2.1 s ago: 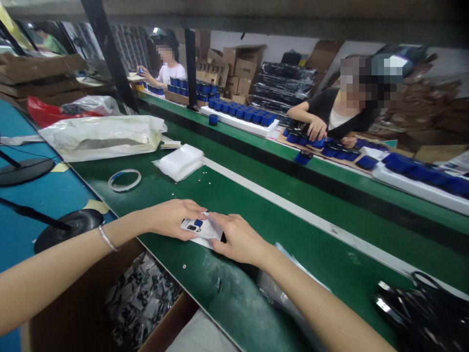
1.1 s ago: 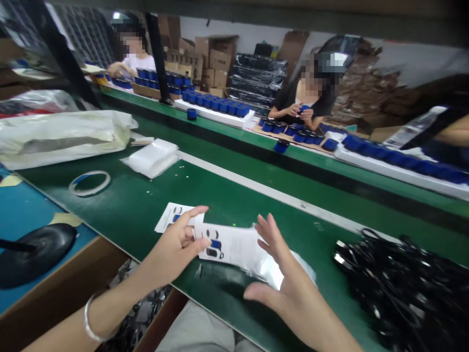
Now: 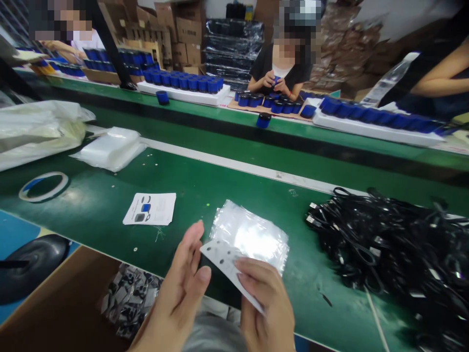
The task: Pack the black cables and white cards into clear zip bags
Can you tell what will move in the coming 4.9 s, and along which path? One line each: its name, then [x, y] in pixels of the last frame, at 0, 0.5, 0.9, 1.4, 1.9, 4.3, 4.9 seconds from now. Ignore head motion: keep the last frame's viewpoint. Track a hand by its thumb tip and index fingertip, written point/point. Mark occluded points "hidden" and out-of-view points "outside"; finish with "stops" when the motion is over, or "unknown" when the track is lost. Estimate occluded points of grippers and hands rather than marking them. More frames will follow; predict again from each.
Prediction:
bunch of white instruction cards: [232, 271] [229, 290] [232, 279] [236, 275] [238, 278] [251, 261] [265, 227]
left hand: [203, 261]/[196, 231] [215, 255]/[221, 261] [223, 258]/[230, 265] [224, 262]/[242, 267] [244, 284]/[249, 312] [226, 247]/[248, 252] [240, 220]/[257, 214]
right hand: [249, 281]/[237, 279] [256, 295]/[239, 283] [254, 285]/[248, 294] [249, 270]/[257, 298] [248, 274]/[260, 304] [270, 270]/[251, 249] [280, 226]/[272, 205]

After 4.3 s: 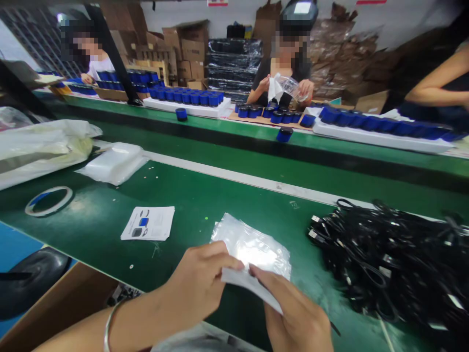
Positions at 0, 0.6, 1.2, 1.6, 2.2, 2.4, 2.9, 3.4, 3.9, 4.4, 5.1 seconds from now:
bunch of white instruction cards: [248, 284] [262, 246] [271, 208] stops
clear zip bag: hidden hidden hidden hidden hidden hidden hidden [252, 251] [249, 267] [249, 288] [246, 291]
left hand: [222, 267]/[245, 272] [237, 237]/[255, 230] [229, 265]/[241, 263] [222, 243]/[226, 237] [248, 270]/[250, 255] [245, 259]/[244, 263] [242, 235]/[240, 243] [237, 226]/[237, 232] [232, 241]/[229, 244] [248, 311]/[253, 310] [240, 303]/[241, 319]
right hand: [269, 293]/[248, 270] [277, 246]/[270, 220] [279, 207]/[271, 193] [277, 266]/[270, 255] [260, 296]/[250, 282] [272, 288]/[273, 264] [272, 268]/[283, 243] [275, 252]/[275, 258] [274, 274]/[273, 290] [238, 312]/[247, 331] [256, 319]/[246, 329]

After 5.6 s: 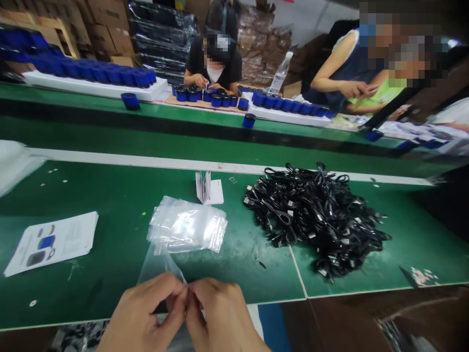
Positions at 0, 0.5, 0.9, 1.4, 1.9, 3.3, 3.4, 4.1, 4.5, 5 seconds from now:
clear zip bag: [163, 269] [182, 270] [195, 267] [199, 256] [206, 250] [167, 265] [165, 261] [146, 217] [168, 221] [166, 250]
coiled black cable: hidden hidden [201, 295] [224, 297] [225, 281] [238, 233] stops
folded white instruction card: hidden hidden hidden hidden hidden [210, 189] [210, 189] [166, 271] [182, 264] [176, 257]
left hand: [186, 293]/[179, 313] [177, 281]/[171, 300] [181, 285]/[183, 295] [191, 273]/[190, 289] [195, 276]/[195, 295] [165, 270]/[156, 292] [164, 264]/[156, 285] [145, 235]/[147, 249] [159, 245]/[162, 257] [181, 273]/[186, 287]
right hand: [193, 303]/[185, 309] [284, 218]/[281, 214] [222, 285]/[214, 292] [204, 300]/[198, 291] [217, 278]/[212, 268] [207, 182]/[208, 192] [210, 182]/[212, 191] [160, 295]/[165, 266] [199, 285]/[189, 292] [209, 276]/[194, 275]

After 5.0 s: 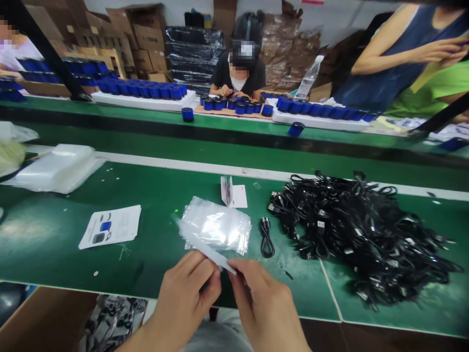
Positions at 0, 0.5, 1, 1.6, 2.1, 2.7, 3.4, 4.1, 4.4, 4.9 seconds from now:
clear zip bag: [199, 243] [206, 253] [209, 245] [209, 255] [213, 258] [218, 287] [222, 285] hidden hidden hidden
coiled black cable: [266, 238] [266, 238] [266, 248] [236, 278] [221, 263] [214, 279] [215, 284] hidden hidden hidden
folded white instruction card: [208, 251] [206, 254] [209, 243] [205, 251] [209, 255] [216, 298] [226, 291] hidden hidden hidden
clear zip bag: hidden hidden hidden hidden hidden hidden hidden hidden [216, 240] [214, 266]
left hand: [212, 267]/[216, 281] [204, 288]/[212, 299] [217, 269]/[225, 277] [214, 273]/[219, 285] [216, 283]/[222, 297] [219, 280]/[226, 267] [214, 259]/[215, 273] unknown
right hand: [239, 274]/[224, 271] [213, 265]/[212, 270] [262, 254]/[253, 257] [235, 298]/[219, 276] [228, 273]/[225, 283] [233, 273]/[227, 263] [241, 267]/[240, 281] [210, 255]/[216, 229] [223, 254]/[215, 250] [233, 268]/[239, 235]

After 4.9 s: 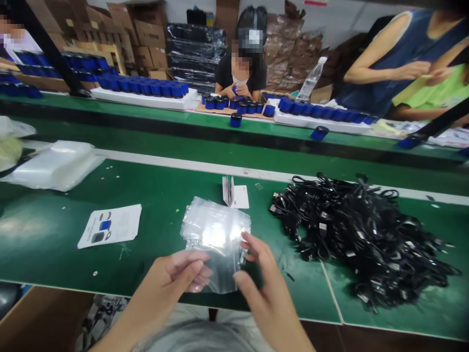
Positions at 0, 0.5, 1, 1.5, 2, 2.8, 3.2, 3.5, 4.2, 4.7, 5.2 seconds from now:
clear zip bag: [216, 268] [198, 267] [205, 264] [198, 255] [205, 261] [189, 244] [180, 230] [184, 227] [200, 246] [196, 257] [196, 258]
folded white instruction card: hidden hidden hidden hidden hidden [215, 272] [206, 283] [212, 276] [209, 258] [192, 253] [192, 254]
left hand: [209, 259]/[213, 259] [205, 280]/[209, 271] [210, 280]/[216, 290] [208, 271]/[207, 291] [206, 274]/[202, 285] [201, 249]/[199, 264] [191, 243]/[189, 256] [187, 239]/[186, 251] [208, 272]/[213, 275] [205, 273]/[210, 284] [211, 261]/[211, 276]
right hand: [236, 270]/[242, 237] [213, 271]/[222, 283] [208, 266]/[204, 286] [211, 289]/[205, 265] [233, 254]/[232, 270] [235, 282]/[241, 300] [220, 284]/[218, 277] [211, 284]/[207, 299] [228, 282]/[217, 287] [226, 260]/[222, 249] [283, 207]/[278, 205]

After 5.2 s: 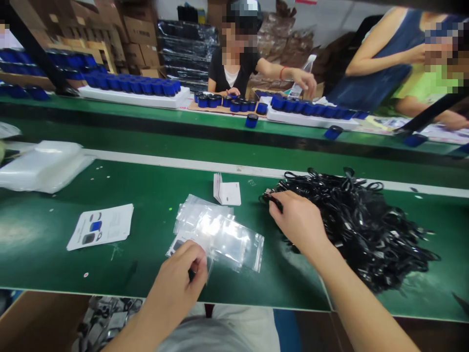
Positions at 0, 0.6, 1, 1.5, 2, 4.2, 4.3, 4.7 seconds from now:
clear zip bag: [189, 255] [188, 255] [188, 255] [192, 262] [198, 284] hidden hidden hidden
folded white instruction card: [185, 251] [182, 249] [183, 251] [187, 261] [195, 291] hidden hidden hidden
coiled black cable: [273, 200] [222, 259] [203, 265] [194, 262] [195, 278] hidden hidden hidden
clear zip bag: hidden hidden hidden hidden hidden [245, 253] [223, 259] [203, 279]
left hand: [204, 257]/[204, 272] [201, 257]/[203, 268] [192, 270]/[199, 276] [192, 278]/[203, 286] [206, 295]/[204, 266] unknown
right hand: [275, 201]/[270, 201] [225, 259]/[230, 257] [215, 271]/[203, 258] [210, 272]/[198, 279] [210, 277]/[211, 284] [247, 247]/[256, 249] [233, 253]/[238, 256] [225, 274]/[220, 289]

